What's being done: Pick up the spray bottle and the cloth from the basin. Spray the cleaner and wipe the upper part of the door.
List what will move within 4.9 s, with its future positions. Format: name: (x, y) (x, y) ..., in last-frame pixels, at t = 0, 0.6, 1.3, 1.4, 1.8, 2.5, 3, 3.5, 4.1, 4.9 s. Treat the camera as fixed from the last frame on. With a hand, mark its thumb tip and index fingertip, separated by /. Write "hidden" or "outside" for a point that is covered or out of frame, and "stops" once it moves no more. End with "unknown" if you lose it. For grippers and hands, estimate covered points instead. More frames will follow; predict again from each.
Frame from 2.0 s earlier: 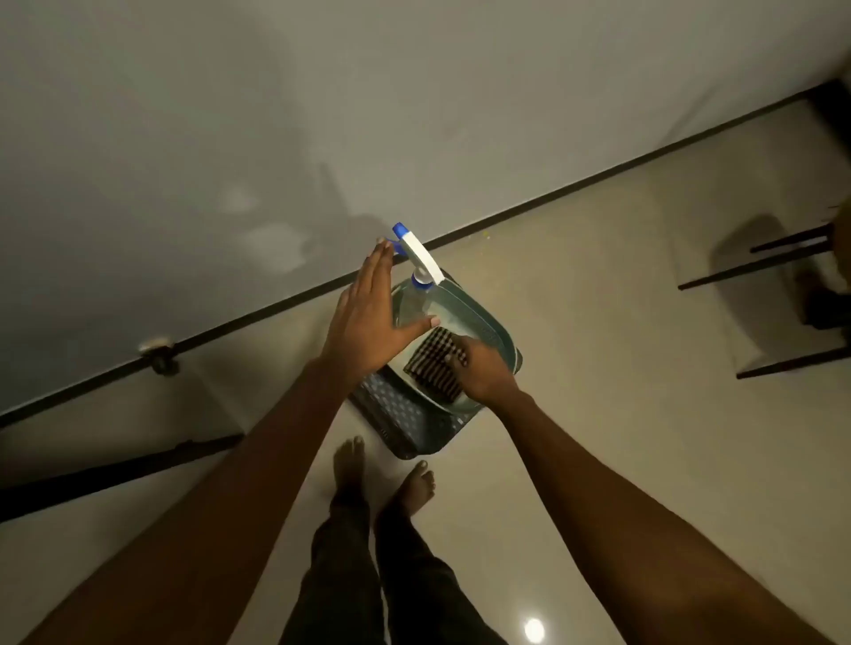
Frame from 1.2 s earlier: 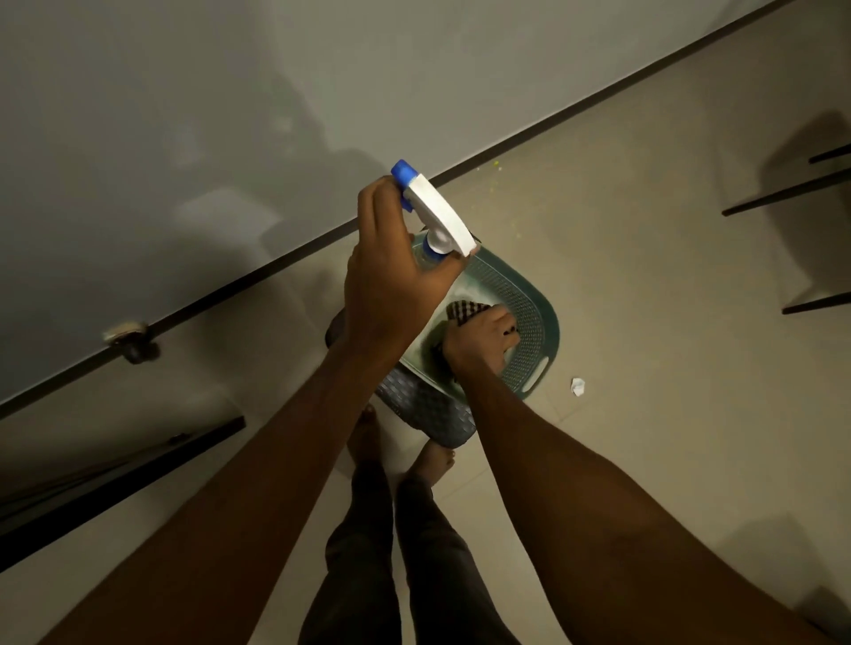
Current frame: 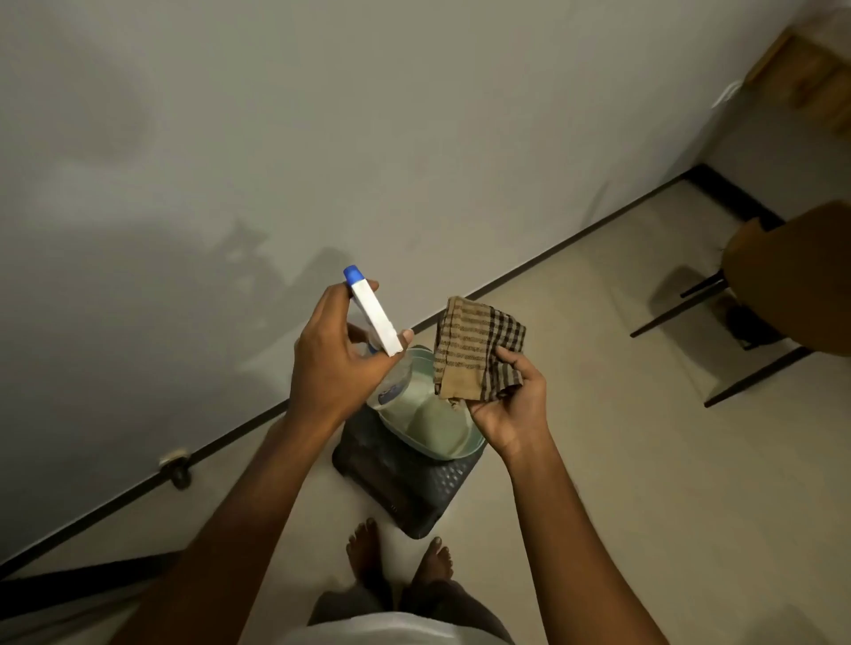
clear spray bottle with blue and white trigger: (382, 352) (304, 526) hidden hidden hidden hidden hidden hidden hidden hidden
checkered cloth: (479, 350) (455, 390) outside hidden hidden hidden hidden hidden hidden hidden
left hand: (411, 338)/(370, 285) (345, 473)/(275, 392) unknown
right hand: (492, 352)/(468, 333) (460, 394)/(439, 378) outside unknown

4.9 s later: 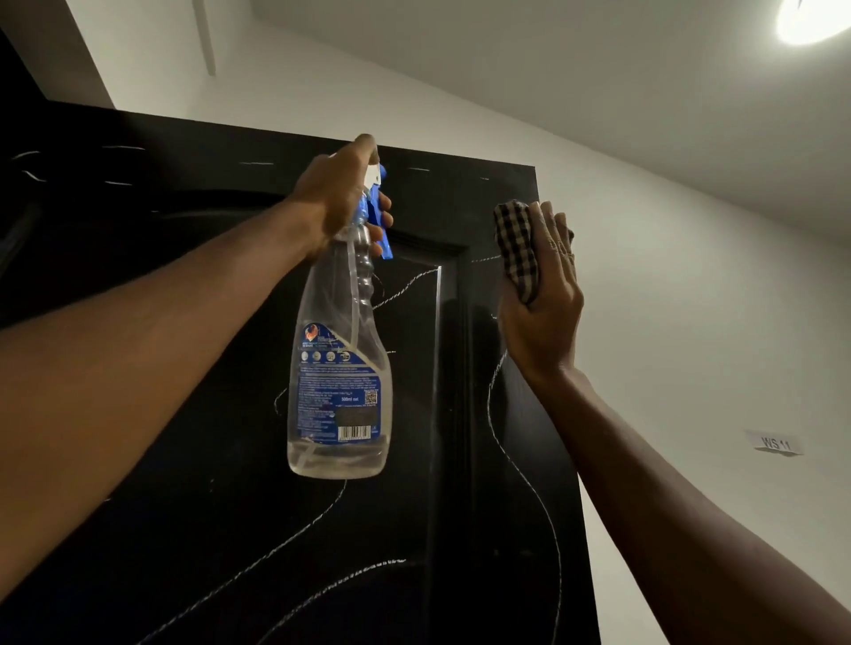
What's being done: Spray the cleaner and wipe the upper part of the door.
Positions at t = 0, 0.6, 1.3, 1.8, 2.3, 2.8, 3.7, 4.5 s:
clear spray bottle with blue and white trigger: (343, 332) (185, 317) outside outside outside outside outside outside
checkered cloth: (523, 247) (361, 224) (166, 185) (8, 144) outside outside outside (78, 102)
left hand: (373, 151)/(387, 177) (206, 121)/(234, 152) outside/(33, 133) outside outside outside outside outside
right hand: (510, 269)/(543, 213) (354, 248)/(375, 188) (165, 209)/(176, 146) (17, 168)/(5, 105) outside outside outside (38, 110)/(63, 75)

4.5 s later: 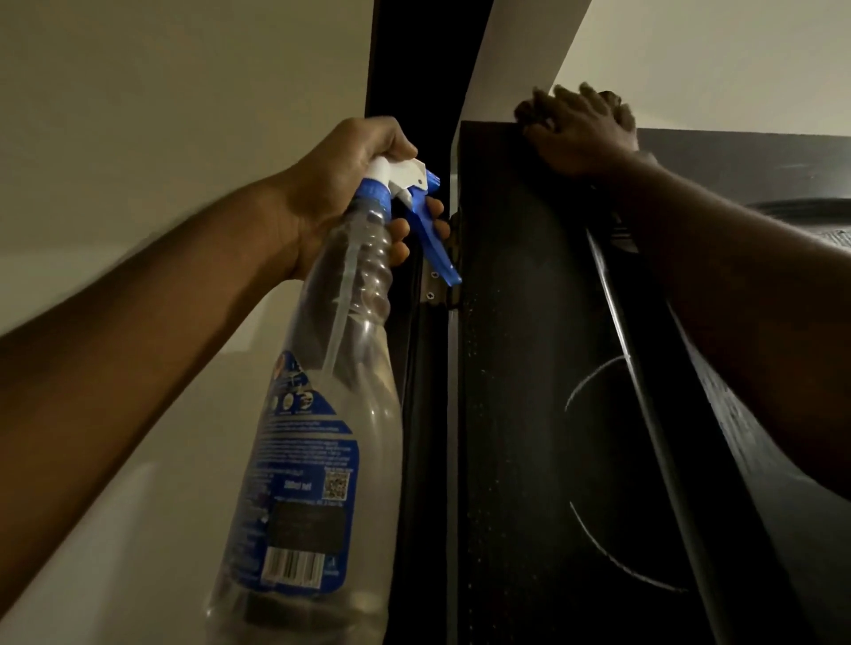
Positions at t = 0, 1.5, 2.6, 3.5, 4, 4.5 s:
clear spray bottle with blue and white trigger: (326, 419) (617, 450) (813, 470) outside outside outside
checkered cloth: (569, 114) (774, 134) (838, 171) outside outside outside
left hand: (419, 154)/(437, 203) (744, 127)/(728, 185) outside outside outside outside
right hand: (525, 127)/(537, 89) (735, 151)/(729, 115) (812, 197)/(789, 150) outside outside outside

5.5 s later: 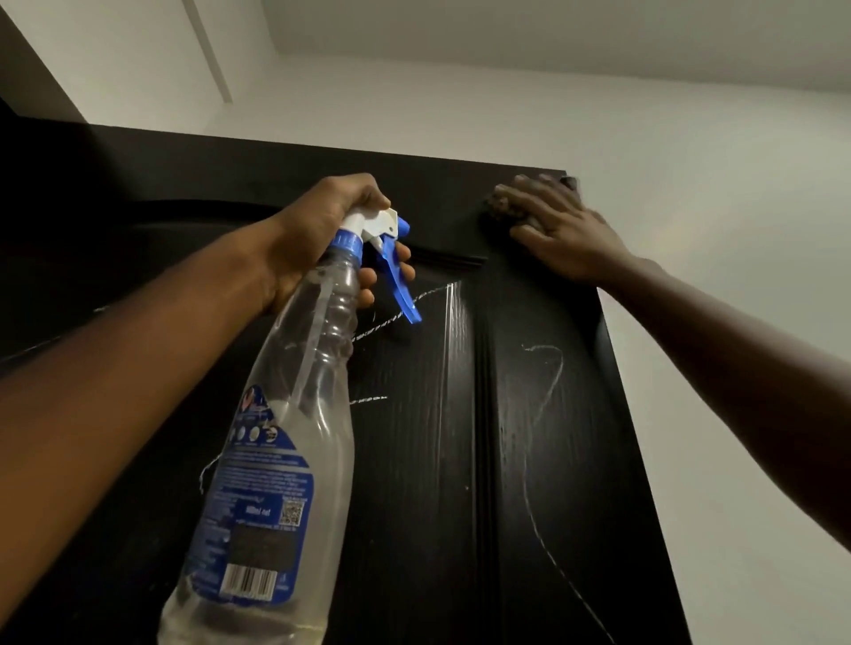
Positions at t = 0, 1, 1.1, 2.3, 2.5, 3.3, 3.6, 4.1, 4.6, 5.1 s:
clear spray bottle with blue and white trigger: (279, 439) (322, 594) (297, 613) (173, 622) (58, 641) outside outside outside outside outside
checkered cloth: (525, 199) (540, 282) (526, 334) (518, 318) (478, 292) (277, 392) (396, 312) (266, 262) (323, 248) (312, 278)
left hand: (396, 203)/(412, 241) (467, 318)/(475, 377) (451, 315)/(464, 378) (358, 304)/(368, 374) (311, 305)/(316, 374) (168, 301)/(181, 371) (176, 290)/(197, 359) (74, 259)/(100, 317) outside outside/(4, 314)
right hand: (514, 227)/(502, 184) (520, 298)/(510, 254) (504, 373)/(488, 311) (499, 335)/(491, 284) (452, 307)/(454, 258) (264, 464)/(245, 379) (365, 348)/(375, 284) (225, 300)/(233, 241) (276, 265)/(308, 218) (264, 288)/(302, 241)

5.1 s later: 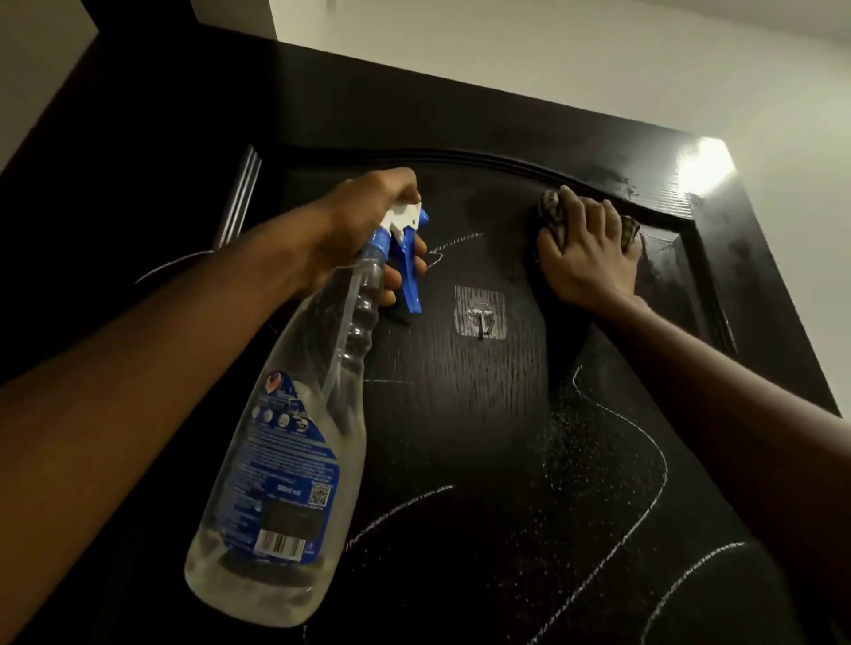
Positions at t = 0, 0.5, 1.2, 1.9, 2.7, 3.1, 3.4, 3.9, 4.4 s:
clear spray bottle with blue and white trigger: (299, 419) (264, 411) (130, 430) outside outside outside outside outside outside
checkered cloth: (588, 223) (518, 187) (387, 190) (414, 177) (305, 303) (340, 260) (296, 281) (240, 248) (84, 250)
left hand: (423, 194)/(429, 249) (392, 174)/(398, 232) (282, 178)/(296, 240) (172, 170)/(181, 237) (124, 194)/(139, 258) (119, 244)/(150, 309) (90, 259)/(121, 329) outside outside
right hand: (542, 230)/(566, 188) (473, 191)/(490, 149) (361, 227)/(350, 167) (366, 185)/(386, 137) (286, 359)/(274, 281) (290, 283)/(314, 217) (252, 304)/(269, 237) (188, 259)/(212, 198) (54, 299)/(54, 224)

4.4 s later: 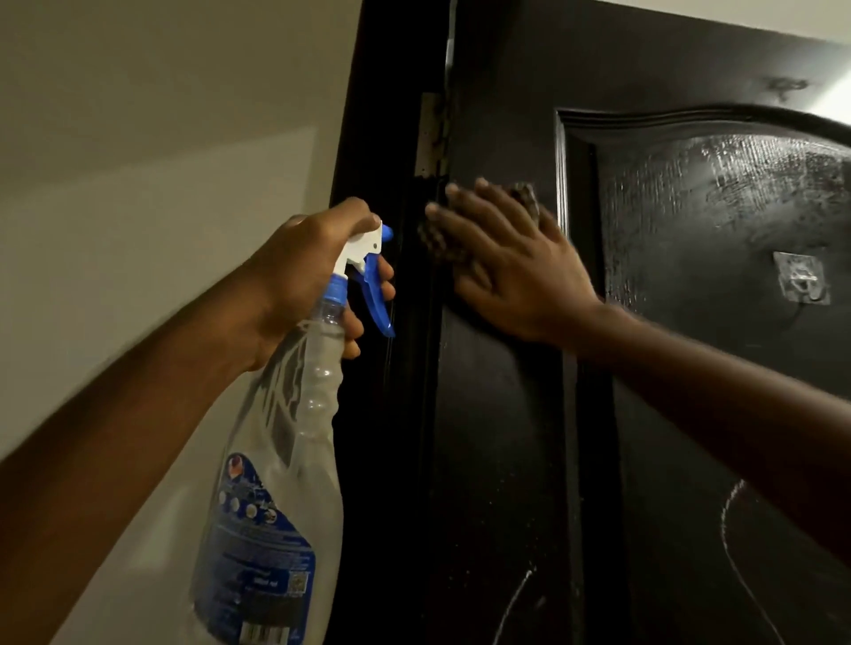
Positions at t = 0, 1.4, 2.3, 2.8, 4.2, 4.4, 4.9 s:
clear spray bottle with blue and white trigger: (279, 459) (381, 570) (563, 623) outside outside outside outside
checkered cloth: (476, 226) (583, 317) (761, 301) (770, 349) (845, 434) (850, 513) outside
left hand: (384, 215)/(399, 278) (477, 287)/(492, 348) (640, 351)/(641, 411) (615, 358)/(617, 414) (749, 393)/(746, 444) (763, 397)/(759, 449) outside
right hand: (455, 271)/(440, 202) (567, 352)/(553, 281) (724, 307)/(748, 258) (718, 373)/(723, 306) (778, 467)/(784, 392) (819, 565)/(798, 496) outside

